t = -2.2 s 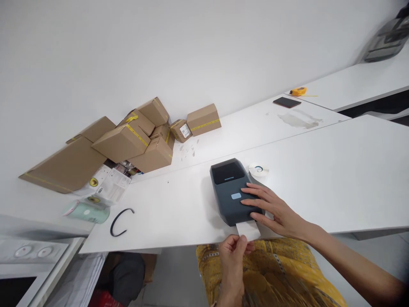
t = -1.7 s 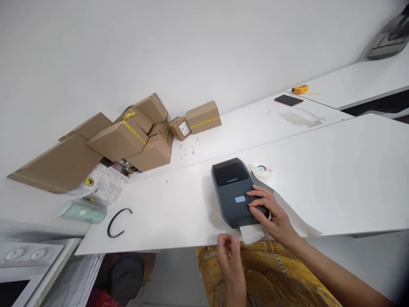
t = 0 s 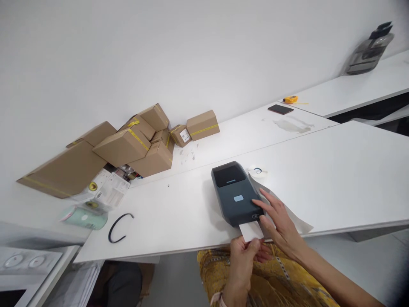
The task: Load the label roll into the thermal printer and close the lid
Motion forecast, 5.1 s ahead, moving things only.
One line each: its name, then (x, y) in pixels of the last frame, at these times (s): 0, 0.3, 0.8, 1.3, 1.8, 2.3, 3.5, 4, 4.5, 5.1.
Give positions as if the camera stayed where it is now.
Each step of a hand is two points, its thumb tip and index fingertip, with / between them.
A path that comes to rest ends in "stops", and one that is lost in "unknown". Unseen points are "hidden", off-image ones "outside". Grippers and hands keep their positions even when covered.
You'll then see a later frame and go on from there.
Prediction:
dark blue thermal printer: (236, 193) (236, 193) (235, 191) (236, 188) (233, 184) stops
small white paper roll: hidden hidden hidden (232, 189) (232, 189) (231, 186) hidden (286, 175) (284, 175) (282, 174)
left hand: (261, 237)/(267, 245) (251, 242)/(256, 237) (244, 227)/(252, 231) (238, 227)/(261, 247) (217, 181)/(209, 178) (222, 180)/(213, 176) (218, 182)/(212, 175) stops
right hand: (262, 216)/(252, 200) (245, 210)/(236, 200) (245, 208)/(236, 200) (237, 178)/(229, 164) (217, 117)/(215, 127) (227, 177)/(227, 178) unknown

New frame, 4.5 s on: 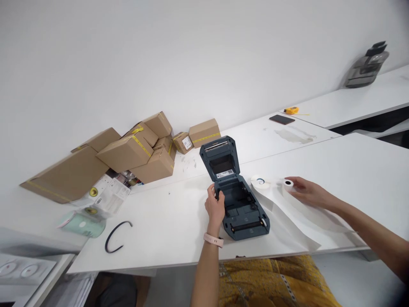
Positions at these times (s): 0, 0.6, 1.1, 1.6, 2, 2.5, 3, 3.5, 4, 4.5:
large white label roll: (260, 184) (260, 184) (260, 184) (256, 179) (228, 193) (230, 194) stops
left hand: (220, 192)/(216, 185) (220, 192)/(216, 185) (219, 193)/(215, 185) (220, 192)/(211, 183) (221, 192)/(224, 189) (221, 191)/(221, 186) (221, 193)/(222, 186) (221, 192)/(221, 185) (215, 200)/(212, 195) (201, 199)/(200, 191)
right hand: (290, 189)/(288, 180) (265, 192)/(261, 172) (261, 192)/(259, 175) (256, 185)/(250, 166) (236, 204)/(222, 188) (236, 203)/(221, 189) (234, 206)/(220, 189) (234, 207)/(221, 190) (232, 153)/(231, 157) (246, 159)/(233, 162)

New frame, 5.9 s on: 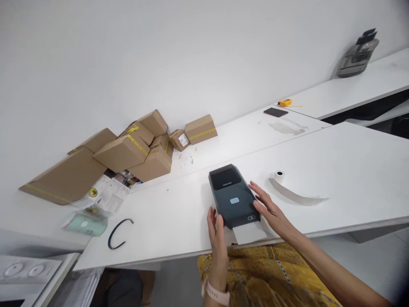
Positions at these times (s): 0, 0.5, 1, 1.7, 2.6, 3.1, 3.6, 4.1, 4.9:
dark blue thermal printer: (232, 195) (232, 196) (232, 196) (232, 196) (232, 193) (230, 193) (231, 191) (230, 186) (230, 185)
left hand: (217, 215)/(213, 209) (255, 232)/(267, 245) (255, 233)/(267, 246) (254, 240)/(255, 238) (222, 221)/(214, 211) (219, 220)/(214, 210) (224, 219)/(213, 207) (206, 180)/(204, 176) (214, 183)/(210, 178)
right hand: (254, 201)/(248, 186) (259, 211)/(244, 202) (258, 210)/(244, 202) (238, 212)/(231, 203) (253, 217)/(253, 191) (255, 214)/(250, 190) (256, 210)/(254, 190) (225, 145)/(222, 141) (236, 140)/(235, 137)

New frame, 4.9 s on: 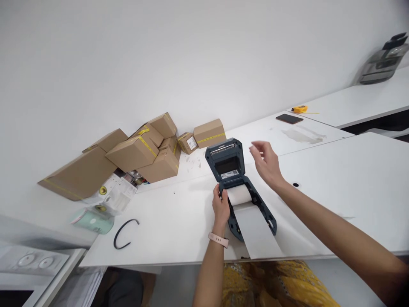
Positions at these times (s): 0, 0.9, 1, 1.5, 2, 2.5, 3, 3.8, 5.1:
small white paper roll: (295, 186) (295, 186) (295, 186) (295, 186) (295, 186) (287, 198) (271, 219) (242, 198) hidden
large white label roll: (239, 195) (238, 197) (238, 198) (274, 177) (264, 182) stops
right hand: (251, 147)/(249, 144) (242, 205)/(224, 188) (244, 205)/(225, 189) (281, 184)/(266, 172) (270, 189)/(257, 176) unknown

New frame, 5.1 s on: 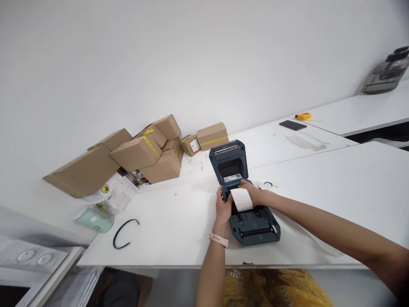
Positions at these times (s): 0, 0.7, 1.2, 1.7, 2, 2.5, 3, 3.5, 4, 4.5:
dark blue thermal printer: (243, 197) (243, 197) (243, 197) (243, 198) (243, 197) (246, 196) (251, 202) (249, 207) stops
left hand: (231, 192)/(222, 186) (232, 192)/(222, 185) (233, 194)/(221, 187) (234, 196)/(222, 188) (241, 203)/(225, 188) (224, 162)/(211, 151) (228, 184)/(232, 175) (247, 241)/(252, 231) (248, 246)/(249, 229) (245, 244)/(249, 230)

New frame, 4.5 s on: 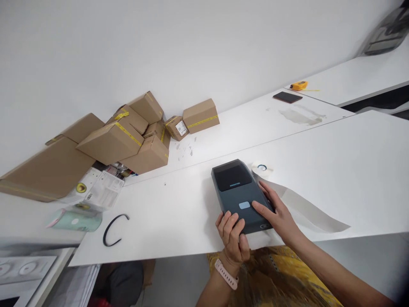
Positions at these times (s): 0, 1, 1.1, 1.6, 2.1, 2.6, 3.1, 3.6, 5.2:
dark blue thermal printer: (241, 197) (240, 197) (240, 197) (240, 197) (240, 197) (240, 196) (241, 193) (236, 184) (236, 183)
left hand: (239, 237)/(243, 222) (264, 235)/(272, 242) (263, 234)/(269, 240) (257, 256)/(261, 268) (231, 233)/(216, 212) (235, 232)/(216, 211) (202, 185)/(201, 177) (223, 183)/(213, 175) (219, 185)/(212, 175)
right hand: (255, 201)/(259, 182) (271, 219)/(255, 208) (271, 219)/(255, 208) (260, 217)/(248, 209) (251, 219)/(242, 207) (268, 214)/(262, 193) (245, 152)/(234, 142) (225, 119)/(226, 118) unknown

